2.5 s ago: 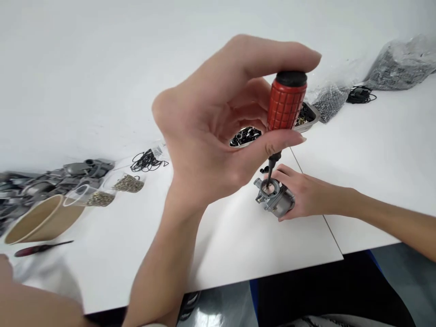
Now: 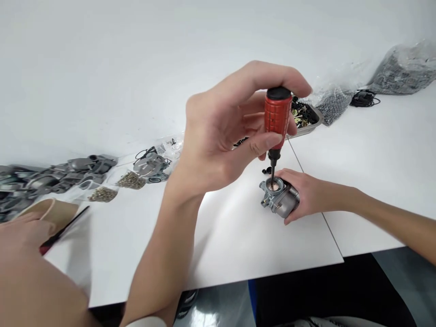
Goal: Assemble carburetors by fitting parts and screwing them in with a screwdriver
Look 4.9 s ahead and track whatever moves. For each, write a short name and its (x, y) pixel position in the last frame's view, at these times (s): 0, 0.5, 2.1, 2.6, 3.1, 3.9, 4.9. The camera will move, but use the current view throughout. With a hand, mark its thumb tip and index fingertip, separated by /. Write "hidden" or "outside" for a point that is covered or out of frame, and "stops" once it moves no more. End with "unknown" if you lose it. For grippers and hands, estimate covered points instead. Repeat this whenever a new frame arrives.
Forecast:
red-handled screwdriver: (276, 132) (268, 131) hidden hidden hidden (50, 138) (153, 212)
left hand: (294, 142)/(305, 96) (296, 125)/(289, 86) unknown

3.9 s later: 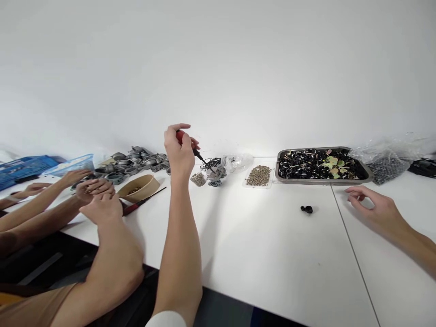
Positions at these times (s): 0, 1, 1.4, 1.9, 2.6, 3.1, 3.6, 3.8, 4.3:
red-handled screwdriver: (193, 150) (205, 210) (205, 198) (212, 186) (217, 187) (216, 185) (288, 203) (293, 223) (295, 231)
gray metal carburetor: (217, 175) (217, 175) (217, 175) (218, 175) (228, 181) (227, 175) (307, 203) (316, 227) (322, 235)
left hand: (185, 138)/(187, 132) (202, 219)/(202, 214) (211, 205)/(205, 201) (218, 190)/(212, 189) (223, 188)/(217, 187) (225, 184)/(223, 195) (296, 210)/(288, 214) (303, 230)/(293, 231) (299, 236)/(289, 237)
right hand: (351, 198)/(347, 193) (351, 204)/(344, 201) (351, 204)/(343, 201) (348, 203)/(343, 203) (346, 201)/(342, 203) (347, 200)/(342, 204) (346, 219)/(331, 191) (339, 238)/(328, 199) (342, 234)/(336, 216)

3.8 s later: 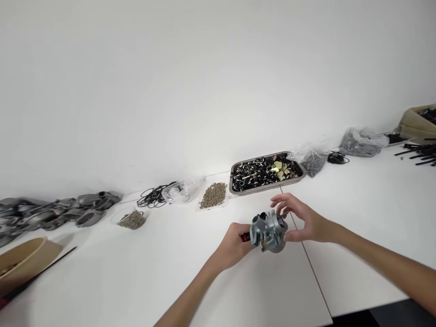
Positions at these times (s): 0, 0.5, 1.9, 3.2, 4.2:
red-handled screwdriver: (247, 236) (252, 243) (233, 214) stops
gray metal carburetor: (268, 232) (272, 233) (275, 238) stops
left hand: (256, 240)/(249, 244) (256, 247)/(247, 252) (234, 216)/(230, 216) stops
right hand: (282, 237)/(271, 203) (282, 233)/(274, 219) (289, 225)/(271, 231) (244, 179)/(238, 181) (271, 166)/(266, 168)

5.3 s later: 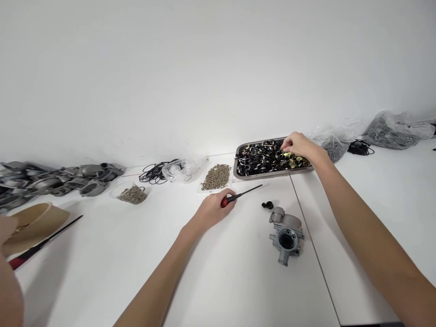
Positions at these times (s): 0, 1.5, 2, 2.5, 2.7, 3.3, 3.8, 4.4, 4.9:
metal shaft with black lever: hidden (245, 170) (230, 194) (236, 199) (234, 198) (246, 207) (261, 217) (260, 220) (260, 226)
left hand: (236, 199)/(235, 198) (234, 195)/(234, 185) (228, 194)/(228, 192) (234, 199)/(233, 199) (235, 200)/(234, 200) (244, 208)/(245, 204) (259, 218)/(257, 215) (258, 223)/(251, 226) (261, 230)/(250, 233)
right hand: (285, 153)/(282, 153) (249, 167)/(240, 161) (236, 192)/(227, 193) (242, 195)/(234, 198) (242, 194)/(231, 192) (265, 225)/(269, 230) (268, 217)/(274, 227) (273, 206)/(272, 224) (273, 207)/(272, 221)

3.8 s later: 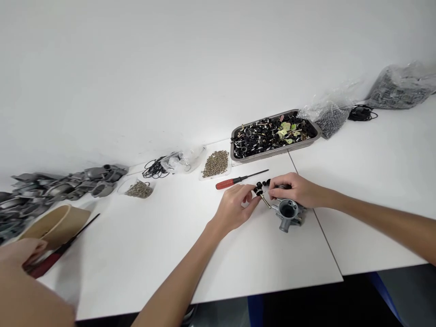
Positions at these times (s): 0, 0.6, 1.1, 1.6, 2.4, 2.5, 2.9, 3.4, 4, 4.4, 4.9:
metal shaft with black lever: (261, 194) (260, 197) (260, 202) (274, 208) stops
left hand: (259, 195)/(257, 193) (258, 199)/(252, 203) (262, 205)/(251, 209) (271, 204)/(265, 217) (268, 206)/(267, 213) (267, 206)/(265, 213) (262, 203)/(261, 206) (259, 200)/(257, 206) (262, 202)/(258, 203) (264, 206)/(259, 204) (267, 206)/(263, 203)
right hand: (267, 193)/(274, 201) (270, 181)/(272, 199) stops

